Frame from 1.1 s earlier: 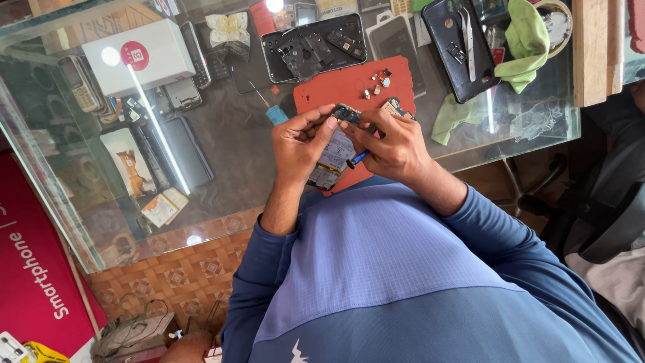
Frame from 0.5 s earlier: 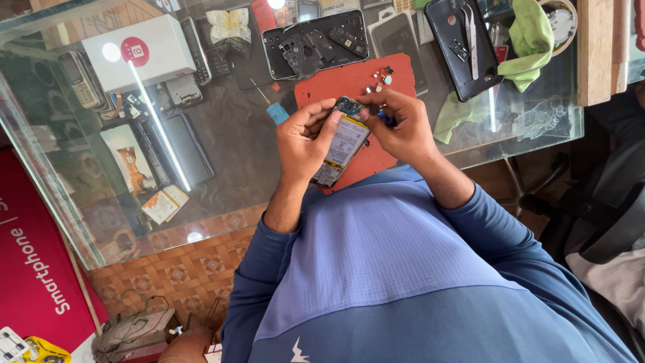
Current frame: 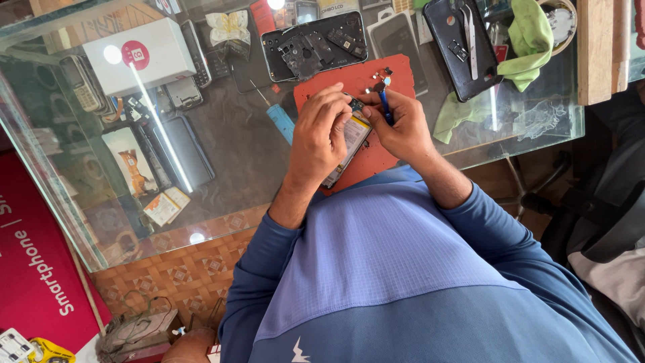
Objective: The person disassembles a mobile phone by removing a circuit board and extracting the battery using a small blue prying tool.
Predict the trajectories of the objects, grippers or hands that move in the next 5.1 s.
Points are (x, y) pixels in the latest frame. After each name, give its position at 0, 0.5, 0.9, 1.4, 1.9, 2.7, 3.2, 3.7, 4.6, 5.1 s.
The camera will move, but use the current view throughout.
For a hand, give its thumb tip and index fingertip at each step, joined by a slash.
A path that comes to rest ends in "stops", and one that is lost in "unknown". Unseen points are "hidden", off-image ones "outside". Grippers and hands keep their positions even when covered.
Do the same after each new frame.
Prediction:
opened phone body with battery: (348, 144) (340, 142) (341, 141) (342, 147) (342, 147) (331, 144) (321, 147) (320, 146) (332, 118) (322, 114)
blue prying tool: (384, 103) (384, 105) (384, 105) (382, 110) (372, 111) (421, 55) (436, 46) (416, 88) (413, 53) (375, 101)
small blue circuit board: (355, 105) (352, 104) (353, 105) (350, 107) (350, 107) (412, 76) (412, 76) (412, 76) (410, 79) (371, 114)
left hand: (345, 110)/(345, 109) (333, 62)/(329, 59) (349, 54)/(340, 32) (350, 113)/(342, 120) (343, 116)/(343, 111) (330, 111)/(335, 113) (310, 115)/(319, 109) (309, 113)/(316, 109) (332, 90)/(325, 67) (373, 121)/(373, 102)
right hand: (366, 108)/(363, 99) (366, 110)/(364, 101) (365, 111)/(363, 103) (364, 112)/(372, 111) (367, 115)/(371, 105) (430, 71)/(433, 51) (445, 75)/(439, 71) (392, 123)/(409, 105) (409, 84)/(414, 68) (377, 122)/(379, 111)

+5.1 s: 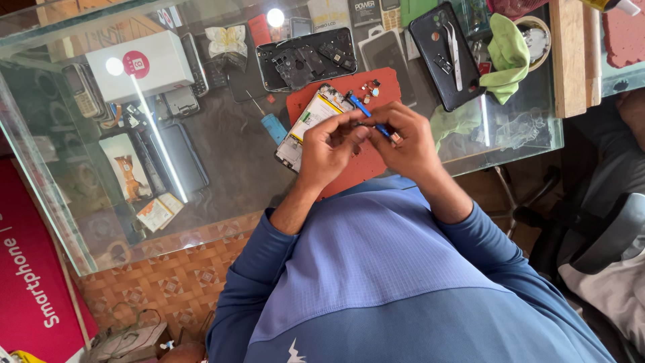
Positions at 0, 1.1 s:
blue prying tool: (365, 112) (372, 97)
copper-shielded main circuit board: (394, 137) (326, 168)
left hand: (363, 131)/(363, 113) (326, 153)/(321, 139)
right hand: (367, 131)/(368, 121) (372, 136)/(377, 108)

